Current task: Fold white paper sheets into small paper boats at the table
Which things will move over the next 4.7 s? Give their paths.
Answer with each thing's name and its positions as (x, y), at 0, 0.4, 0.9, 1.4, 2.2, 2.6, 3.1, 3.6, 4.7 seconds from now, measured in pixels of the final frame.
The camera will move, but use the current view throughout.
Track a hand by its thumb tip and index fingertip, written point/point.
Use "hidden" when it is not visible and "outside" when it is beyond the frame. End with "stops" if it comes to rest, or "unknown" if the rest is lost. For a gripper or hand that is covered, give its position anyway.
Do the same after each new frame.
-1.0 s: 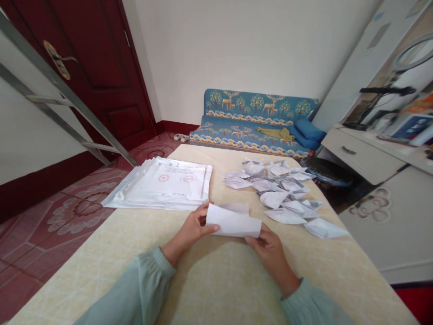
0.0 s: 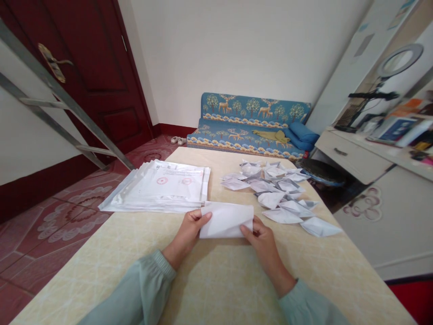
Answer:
folded white paper sheet: (227, 220) (226, 225) (226, 226) (227, 226) (227, 226) (226, 228) (227, 228) (228, 228) (228, 237)
left hand: (213, 216)/(216, 216) (215, 217)/(215, 214) (212, 215)/(214, 216) (212, 214)/(213, 217) (209, 213)/(209, 216) (208, 213)/(208, 217) (209, 214)/(208, 219) (208, 215)/(207, 218) (209, 214)/(202, 224)
right hand: (242, 226)/(240, 229) (239, 221)/(238, 215) (247, 220)/(246, 220) (249, 221)/(254, 229) (251, 220)/(253, 223) (251, 220)/(253, 224) (253, 219)/(254, 224) (253, 219)/(256, 223) (251, 221)/(255, 229)

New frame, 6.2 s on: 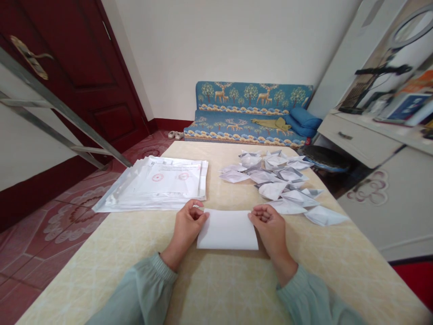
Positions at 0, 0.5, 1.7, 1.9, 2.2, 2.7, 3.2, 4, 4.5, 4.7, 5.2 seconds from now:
folded white paper sheet: (228, 229) (227, 231) (228, 233) (230, 232) (234, 234) (232, 233) (234, 222) (220, 198) (220, 199) (227, 198) (238, 203)
left hand: (209, 214)/(203, 208) (207, 216)/(213, 216) unknown
right hand: (250, 213)/(255, 210) (250, 220)/(243, 220) (196, 221)/(206, 198) (209, 215)/(217, 197) (217, 217)/(226, 199) (235, 225)/(237, 209) (250, 206)/(256, 214) (256, 207)/(242, 203) (224, 221)/(226, 228) (233, 216)/(238, 225) (229, 216)/(232, 228)

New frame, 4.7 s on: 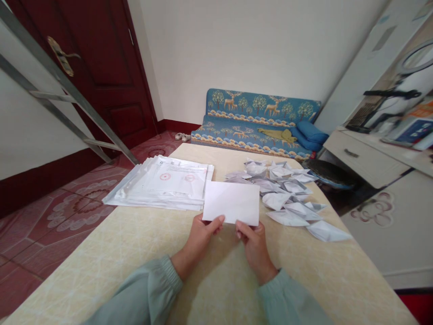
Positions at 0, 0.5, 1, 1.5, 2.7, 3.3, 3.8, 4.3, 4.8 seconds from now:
folded white paper sheet: (231, 203) (242, 210) (238, 208) (237, 208) (225, 226) (225, 211) (224, 213) (225, 219) (228, 220)
left hand: (224, 217)/(221, 224) (228, 222)/(225, 234) (229, 224)/(227, 239) (228, 225)/(228, 239) (225, 229)/(226, 221) (225, 225)/(228, 221) (222, 221)/(220, 227) (225, 223)/(225, 227) (221, 216)/(221, 221)
right hand: (236, 221)/(240, 231) (232, 221)/(234, 234) (259, 211)/(256, 223) (270, 211)/(265, 220) (231, 234)/(229, 227) (233, 224)/(230, 221) (233, 222)/(231, 227) (238, 218)/(240, 229) (240, 217)/(242, 223)

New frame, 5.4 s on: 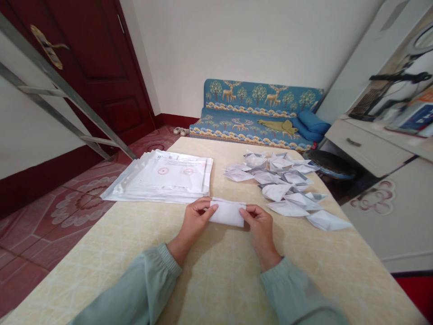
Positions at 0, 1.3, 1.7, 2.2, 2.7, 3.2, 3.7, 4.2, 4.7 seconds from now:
folded white paper sheet: (227, 212) (228, 213) (228, 214) (228, 214) (229, 216) (229, 223) (230, 224) (232, 224) (229, 222)
left hand: (219, 208)/(220, 208) (217, 207)/(214, 210) (217, 207)/(214, 211) (217, 207)/(214, 213) (217, 207)/(210, 214) (215, 215)/(219, 216) (221, 217)/(227, 218) (228, 225)/(227, 219) (226, 224)/(222, 204)

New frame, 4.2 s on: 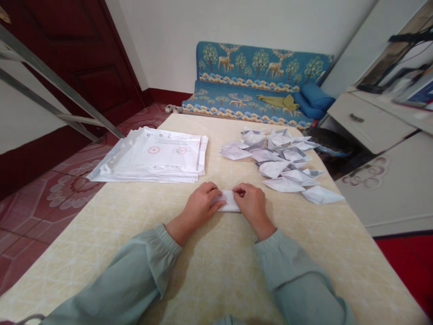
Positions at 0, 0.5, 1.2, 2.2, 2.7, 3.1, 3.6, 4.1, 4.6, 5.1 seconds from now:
folded white paper sheet: (228, 201) (224, 200) (221, 196) (229, 201) (227, 197) (226, 196) (225, 195) (222, 198) (217, 192) (221, 205)
left hand: (224, 202)/(223, 197) (222, 201)/(218, 183) (216, 188)/(214, 190) (225, 195)/(217, 208) (221, 193)/(215, 205) (221, 192)/(214, 204) (221, 192)/(213, 204) (222, 193)/(220, 198) (220, 189)/(217, 193) (219, 194)/(216, 191)
right hand: (238, 194)/(233, 192) (237, 191)/(236, 189) (235, 188)/(235, 185) (236, 185)/(236, 194) (243, 182)/(241, 195) (238, 184)/(235, 189) (233, 186)/(232, 191) (230, 188)/(233, 197) (226, 191)/(224, 191) (225, 197)/(227, 207)

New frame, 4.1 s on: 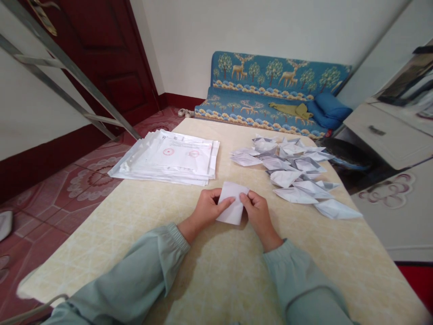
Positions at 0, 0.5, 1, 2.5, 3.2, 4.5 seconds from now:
folded white paper sheet: (232, 203) (227, 197) (231, 210) (229, 213) (226, 207) (215, 192)
left hand: (233, 199)/(230, 203) (232, 195)/(227, 198) (230, 199)/(226, 196) (226, 198)/(223, 202) (220, 186)/(218, 194) (207, 178)/(206, 186)
right hand: (240, 194)/(243, 203) (236, 196)/(234, 196) (235, 203)/(237, 213) (233, 203)/(235, 210) (237, 203)/(250, 215) (243, 194)/(244, 209)

